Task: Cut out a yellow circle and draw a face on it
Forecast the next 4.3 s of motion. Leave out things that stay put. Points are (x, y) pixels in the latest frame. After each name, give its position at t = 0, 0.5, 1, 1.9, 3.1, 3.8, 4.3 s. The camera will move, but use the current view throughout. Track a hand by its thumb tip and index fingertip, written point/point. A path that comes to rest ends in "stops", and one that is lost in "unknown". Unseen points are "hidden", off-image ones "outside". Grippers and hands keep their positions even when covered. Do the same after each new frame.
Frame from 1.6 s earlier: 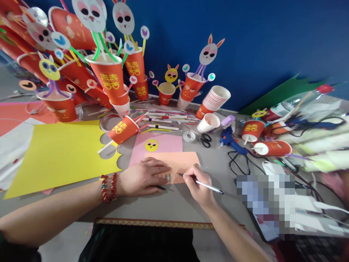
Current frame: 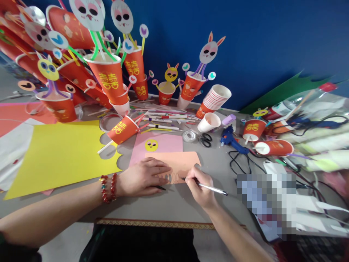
black-and-white pen: (204, 186) (205, 186) (204, 187) (202, 183) (202, 184) (206, 184) (213, 184)
right hand: (189, 176)/(192, 186) (189, 178)/(193, 188) (188, 179)/(192, 188) (187, 174)/(190, 182) (188, 174)/(190, 183) (190, 174)/(192, 182) (198, 170)/(199, 168)

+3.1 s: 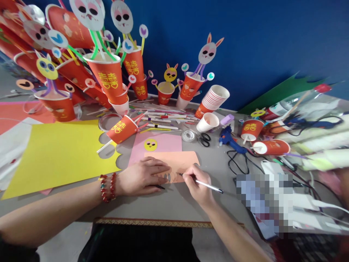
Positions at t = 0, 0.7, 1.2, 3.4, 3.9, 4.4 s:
black-and-white pen: (201, 183) (205, 183) (212, 182) (163, 177) (161, 173) hidden
black pen cap: (160, 187) (160, 187) (161, 188) (141, 168) (141, 170) hidden
left hand: (162, 190)/(168, 183) (162, 190)/(168, 183) (162, 191)/(169, 183) (140, 151)/(139, 172) (140, 153)/(140, 171) (154, 167)/(159, 164)
right hand: (186, 173)/(189, 182) (189, 173)/(191, 181) (197, 169)/(198, 167) (148, 165)/(140, 176) (147, 163)/(141, 172) unknown

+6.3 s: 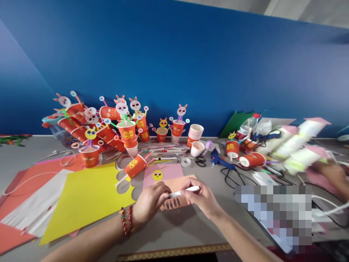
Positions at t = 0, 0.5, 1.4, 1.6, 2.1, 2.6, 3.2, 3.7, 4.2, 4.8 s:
white marker with purple tip: (184, 192) (228, 231) (203, 196) (200, 198) (200, 198) (200, 198) (199, 199) (198, 199) (199, 200) (202, 198)
white marker cap: (168, 196) (171, 234) (171, 163) stops
left hand: (169, 195)/(169, 199) (178, 239)/(168, 236) (173, 194)/(178, 195) (170, 197)/(179, 198) (168, 197)/(179, 196) stops
right hand: (180, 190)/(182, 193) (217, 220)/(211, 228) (191, 196)/(194, 198) (188, 197)/(192, 202) stops

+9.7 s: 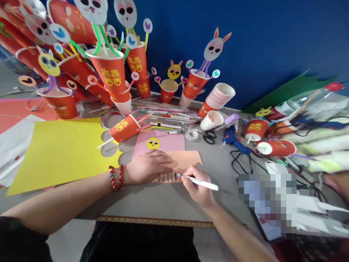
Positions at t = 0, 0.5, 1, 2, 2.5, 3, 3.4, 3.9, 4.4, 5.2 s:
white marker with purple tip: (198, 182) (200, 182) (199, 181) (200, 183) (199, 183) (199, 183) (200, 183) (207, 178) (205, 181) (203, 181)
right hand: (184, 175)/(188, 183) (184, 176)/(188, 183) (184, 175)/(188, 182) (185, 176)/(189, 184) (184, 178)/(189, 186) (184, 178)/(189, 186) (185, 178)/(189, 186) (191, 170)/(191, 173) (188, 175)/(188, 180) (188, 175)/(188, 181)

